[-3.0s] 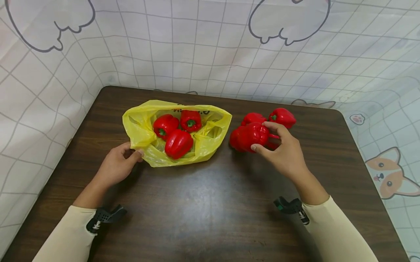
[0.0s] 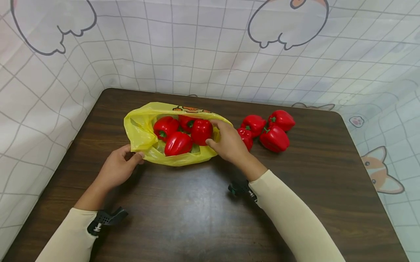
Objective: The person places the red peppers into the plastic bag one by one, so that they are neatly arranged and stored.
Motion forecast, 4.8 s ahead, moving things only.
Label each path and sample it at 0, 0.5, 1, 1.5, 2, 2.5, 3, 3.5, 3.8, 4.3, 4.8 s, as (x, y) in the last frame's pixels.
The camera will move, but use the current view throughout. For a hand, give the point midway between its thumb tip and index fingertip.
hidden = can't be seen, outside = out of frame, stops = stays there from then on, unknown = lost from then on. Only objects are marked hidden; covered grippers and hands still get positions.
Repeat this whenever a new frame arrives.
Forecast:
red bell pepper: (245, 138) (245, 138) (245, 138) (245, 138) (241, 141) (241, 141) (244, 141) (246, 134) (238, 128) (204, 129) (176, 130)
right hand: (208, 131) (218, 131) (239, 132) (246, 137) (243, 138) (242, 138) (246, 140) (249, 133) (242, 126) (208, 126) (180, 127)

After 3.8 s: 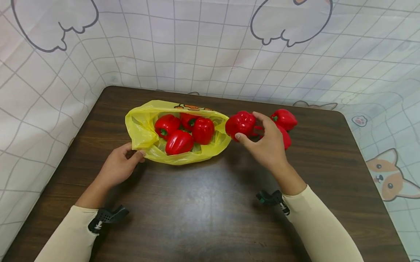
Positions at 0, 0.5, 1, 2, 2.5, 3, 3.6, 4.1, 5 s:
red bell pepper: (240, 126) (206, 127) (178, 128) (160, 140) (168, 131) (163, 138) (159, 141) stops
right hand: (244, 125) (210, 124) (181, 125) (167, 137) (172, 131) (166, 137) (163, 140) (195, 130) (261, 129)

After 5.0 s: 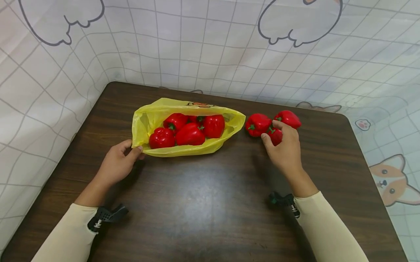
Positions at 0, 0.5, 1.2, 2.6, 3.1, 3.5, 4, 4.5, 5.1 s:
red bell pepper: (276, 136) (276, 136) (279, 137) (221, 123) (196, 121) (184, 120) (180, 118) (176, 120) (176, 120)
right hand: (266, 129) (276, 130) (280, 137) (224, 123) (197, 121) (188, 119) (183, 116) (180, 120) (198, 121)

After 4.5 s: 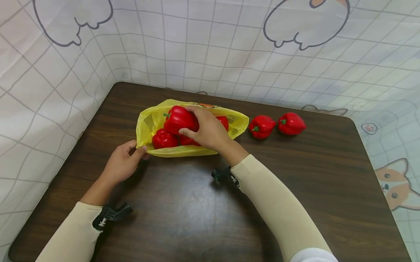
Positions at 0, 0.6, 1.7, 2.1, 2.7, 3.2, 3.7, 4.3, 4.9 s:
red bell pepper: (262, 127) (262, 127) (262, 127) (262, 127) (261, 127) (263, 126) (255, 121) (222, 127) (205, 122)
right hand: (185, 120) (202, 122) (242, 120) (262, 121) (262, 125) (266, 124) (261, 121) (228, 125) (211, 117)

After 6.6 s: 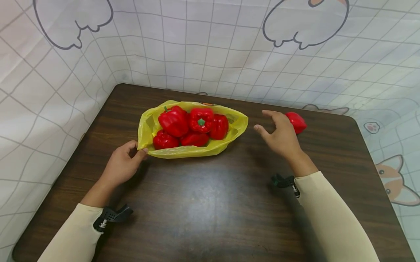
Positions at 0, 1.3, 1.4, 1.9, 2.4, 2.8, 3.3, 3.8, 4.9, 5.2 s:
red bell pepper: (295, 122) (291, 123) (291, 123) (283, 125) (258, 124) (239, 127) (227, 122) (226, 126) (226, 126) (227, 119)
left hand: (148, 149) (148, 149) (149, 149) (149, 149) (150, 149) (149, 149) (149, 149) (150, 149) (137, 133) (122, 127)
right hand: (257, 120) (289, 121) (290, 121) (285, 124) (262, 123) (242, 126) (233, 122) (233, 129) (237, 127) (243, 121)

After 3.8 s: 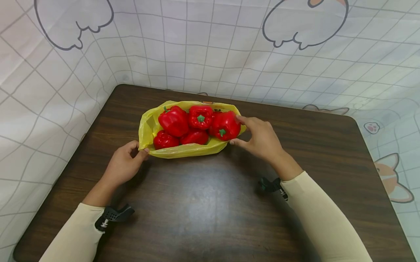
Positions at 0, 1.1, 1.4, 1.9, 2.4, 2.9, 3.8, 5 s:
yellow plastic bag: (190, 130) (189, 128) (188, 131) (189, 132) (192, 134) (195, 136) (198, 139) (190, 137)
red bell pepper: (166, 140) (166, 140) hidden hidden hidden hidden hidden (157, 142)
red bell pepper: (174, 122) (174, 122) (173, 122) (171, 141) (174, 144) stops
red bell pepper: (201, 118) (201, 118) (200, 123) (202, 127) (205, 129) (205, 129) (203, 133) (205, 133)
red bell pepper: (226, 126) (226, 127) (227, 120) (228, 128) (234, 129) (234, 129) (236, 130) (235, 125)
left hand: (150, 149) (137, 133) (123, 127) (139, 130) (134, 121) (146, 135) (147, 136) (121, 115)
right hand: (233, 129) (237, 127) (243, 122) (244, 123) (245, 125) (248, 123) (253, 141) (257, 123)

